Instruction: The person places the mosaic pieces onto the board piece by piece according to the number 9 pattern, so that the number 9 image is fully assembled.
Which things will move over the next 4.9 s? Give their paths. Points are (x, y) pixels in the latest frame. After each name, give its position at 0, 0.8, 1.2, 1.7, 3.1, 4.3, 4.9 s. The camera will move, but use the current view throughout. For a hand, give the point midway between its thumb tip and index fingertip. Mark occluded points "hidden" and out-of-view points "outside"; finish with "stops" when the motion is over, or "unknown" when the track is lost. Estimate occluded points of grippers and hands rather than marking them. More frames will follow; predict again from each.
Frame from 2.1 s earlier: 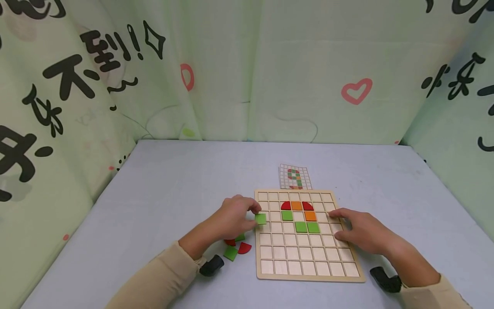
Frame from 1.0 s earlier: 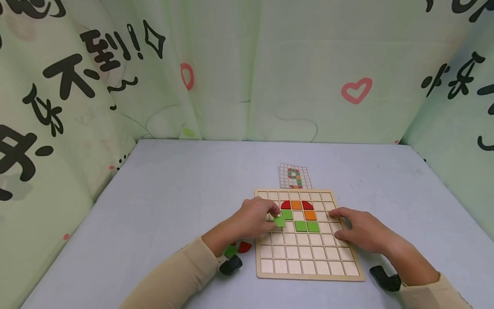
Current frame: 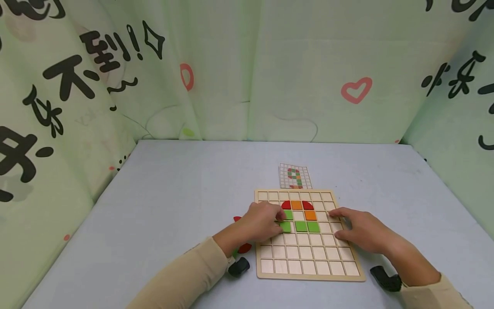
green square tile: (286, 227) (289, 227) (289, 226) (292, 230) (307, 235) (315, 239) (316, 239)
left hand: (292, 223) (297, 224) (297, 224) (299, 226) (313, 233) (320, 236) (322, 235)

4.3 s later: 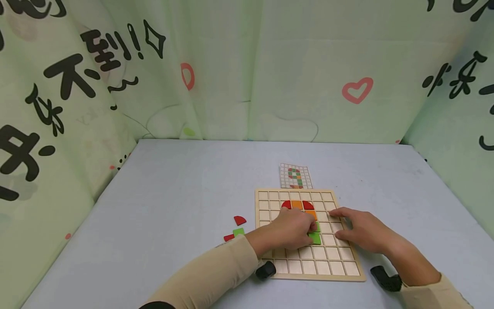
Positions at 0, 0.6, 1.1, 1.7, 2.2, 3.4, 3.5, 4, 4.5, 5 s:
left hand: (320, 236) (322, 235) (323, 236) (325, 235) (325, 236) (303, 221) (298, 219) (271, 215) (255, 213) (253, 216)

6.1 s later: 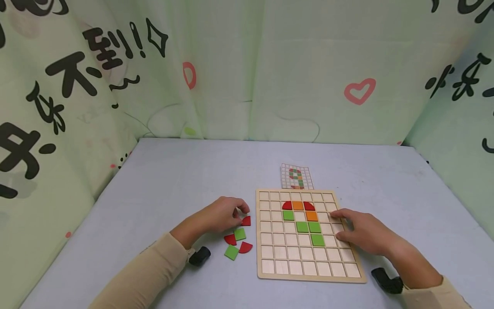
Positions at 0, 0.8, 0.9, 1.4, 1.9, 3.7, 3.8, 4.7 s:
red quarter-circle tile: (245, 221) (246, 221) (246, 221) (248, 221) (249, 221) (281, 223) (283, 223) (288, 227)
left hand: (256, 218) (257, 220) (257, 220) (260, 220) (262, 219) (293, 221) (295, 222) (299, 225)

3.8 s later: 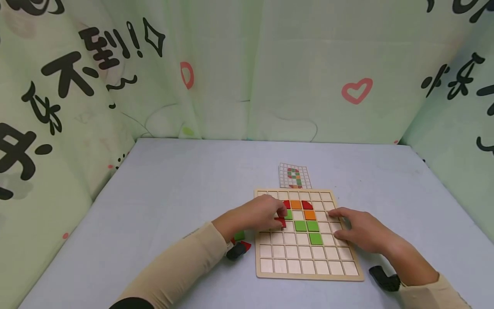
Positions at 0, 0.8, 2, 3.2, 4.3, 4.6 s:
red quarter-circle tile: (281, 222) (287, 226) stops
left hand: (293, 221) (297, 224) (302, 224) (304, 224) (294, 218) (291, 218)

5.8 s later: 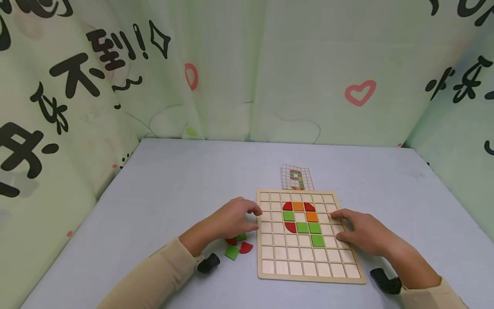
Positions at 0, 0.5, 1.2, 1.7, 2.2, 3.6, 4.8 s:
green square tile: (241, 237) (241, 237) (241, 236) (241, 233) (241, 231) (276, 232) (305, 241)
left hand: (269, 221) (258, 227) (251, 234) (252, 231) (252, 230) (284, 231) (312, 239)

